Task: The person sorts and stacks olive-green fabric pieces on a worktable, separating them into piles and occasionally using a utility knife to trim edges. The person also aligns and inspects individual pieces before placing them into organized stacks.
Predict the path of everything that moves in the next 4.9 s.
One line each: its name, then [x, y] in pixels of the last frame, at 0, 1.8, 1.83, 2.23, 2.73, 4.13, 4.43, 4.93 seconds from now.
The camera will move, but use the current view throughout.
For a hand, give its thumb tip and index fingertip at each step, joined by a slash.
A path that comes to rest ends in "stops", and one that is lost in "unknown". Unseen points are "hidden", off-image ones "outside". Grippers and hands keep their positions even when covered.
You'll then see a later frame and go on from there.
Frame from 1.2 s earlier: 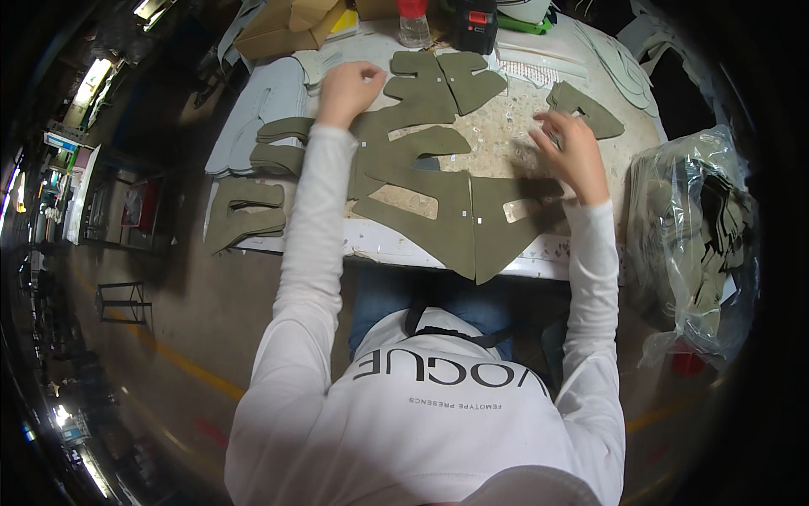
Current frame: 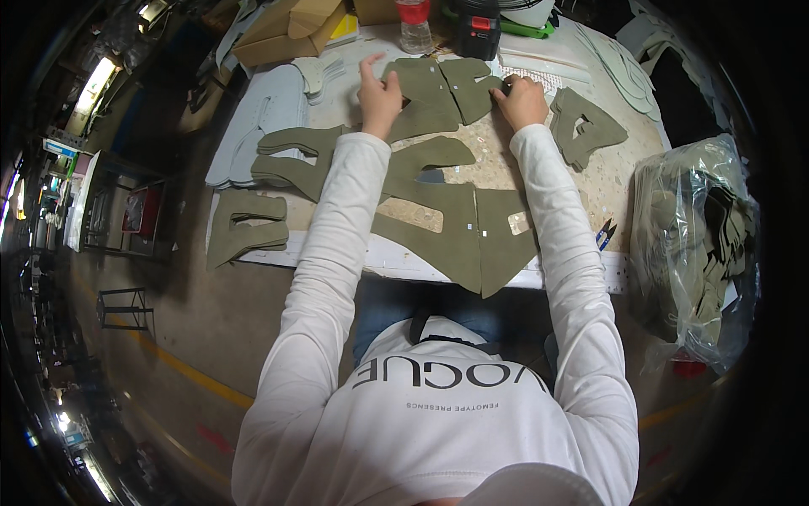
long olive-green forked fabric piece: [445, 228] [445, 228] [445, 228] [440, 241] [442, 241] [445, 240] [445, 240] [509, 262]
long olive-green forked fabric piece: [504, 233] [504, 233] [504, 233] [511, 241] [510, 239] [390, 220] [384, 222] [402, 234]
short olive-green notched fabric piece: [425, 91] [454, 219] [454, 219] [453, 232] [453, 232] [452, 237] [452, 237] [516, 258]
short olive-green notched fabric piece: [469, 87] [507, 219] [506, 218] [502, 236] [502, 237] [385, 219] [376, 222] [393, 232]
left hand: [395, 77]/[390, 64] [443, 254]/[442, 222] [444, 253]/[442, 222] [444, 273]/[440, 239] [442, 275]/[440, 237] [369, 222]/[391, 191] [359, 228]/[367, 196] [377, 239]/[384, 205]
right hand: [492, 91]/[507, 83] [520, 249]/[531, 217] [519, 250]/[530, 217] [514, 276]/[526, 237] [508, 276]/[516, 240] [532, 251]/[529, 226] [480, 231]/[494, 187] [537, 273]/[551, 221]

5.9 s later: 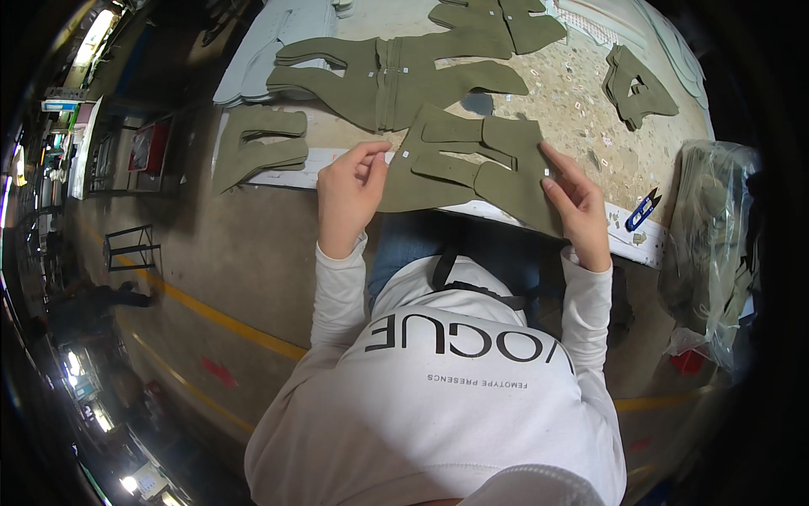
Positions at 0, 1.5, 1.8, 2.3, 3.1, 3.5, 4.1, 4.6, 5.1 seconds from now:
long olive-green forked fabric piece: [508, 177] [549, 196] [542, 192] [662, 214] [543, 185] [545, 187] [669, 184] [510, 161] [523, 164]
long olive-green forked fabric piece: [427, 164] [491, 173] [468, 173] [469, 175] [459, 182] [470, 175] [477, 177] [506, 167] [516, 166]
short olive-green notched fabric piece: [516, 173] [550, 191] [545, 189] [665, 214] [550, 182] [552, 184] [673, 184] [497, 163] [511, 164]
short olive-green notched fabric piece: [417, 162] [481, 166] [462, 170] [460, 173] [451, 180] [463, 172] [464, 176] [495, 166] [507, 163]
left hand: [381, 158]/[385, 145] [453, 172]/[468, 124] [436, 180]/[447, 139] [436, 181]/[444, 142] [419, 178]/[429, 147] [489, 209]/[483, 152] [445, 183]/[429, 163] [462, 189]/[458, 136] [472, 182]/[459, 120]
right hand: [543, 179]/[542, 141] [568, 200]/[571, 171] [567, 197]/[568, 162] [679, 214]/[680, 170] [578, 188]/[573, 154] [579, 192]/[573, 157] [686, 189]/[686, 141] [482, 191]/[470, 146] [494, 186]/[497, 130]

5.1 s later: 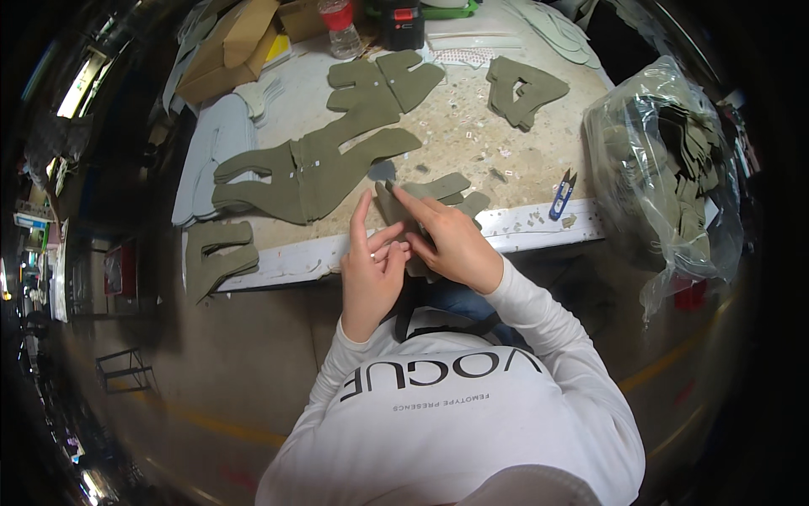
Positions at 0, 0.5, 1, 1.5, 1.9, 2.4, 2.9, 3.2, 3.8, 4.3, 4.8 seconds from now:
long olive-green forked fabric piece: [427, 209] [503, 98] [517, 88] [522, 94] [516, 90] stops
long olive-green forked fabric piece: [427, 213] [503, 97] [517, 90] hidden hidden hidden hidden hidden hidden hidden hidden
short olive-green notched fabric piece: [420, 213] [504, 91] [519, 88] hidden hidden hidden hidden hidden hidden hidden hidden
short olive-green notched fabric piece: [420, 213] [503, 91] [519, 88] hidden hidden hidden hidden hidden hidden hidden hidden
long olive-green forked fabric piece: [336, 168] [336, 168] [336, 168] [336, 168] [338, 165] [391, 188] [454, 196] [451, 202] [451, 202] [451, 198] [448, 208]
long olive-green forked fabric piece: [271, 182] [271, 182] [271, 182] [271, 182] [271, 182] [271, 182] [271, 182] [271, 182] [270, 185] [336, 209] [385, 228]
left hand: [393, 240]/[367, 192] [353, 216]/[352, 200] [356, 219]/[359, 209] [337, 210]/[337, 204] [337, 192]/[315, 191] [398, 223]/[378, 176] [438, 242]/[426, 204] [311, 220]/[302, 213] [284, 207]/[282, 200] [383, 236]/[387, 220] [428, 286]/[437, 270]
right hand: [414, 236]/[400, 188] [527, 67]/[503, 46] [540, 71]/[529, 61] [503, 71]/[508, 57] [463, 154]/[452, 131] [442, 146]/[389, 155] [553, 144]/[532, 128] [474, 189]/[473, 151] [425, 220]/[413, 187] [445, 260]/[429, 234] [453, 275]/[438, 255]

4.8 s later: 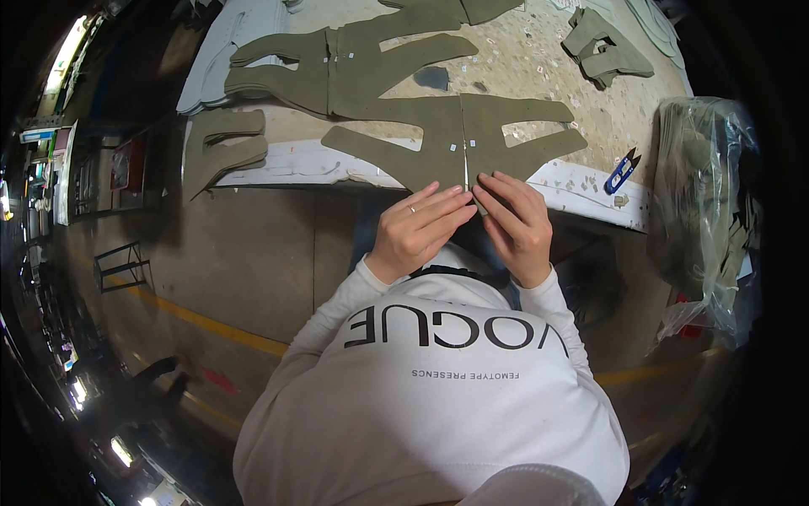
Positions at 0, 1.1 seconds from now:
long olive-green forked fabric piece: [501, 139] [441, 94]
long olive-green forked fabric piece: [423, 142] [427, 174]
left hand: [456, 219]/[472, 204] [434, 84]/[426, 34]
right hand: [486, 214]/[477, 188] [511, 178]/[521, 130]

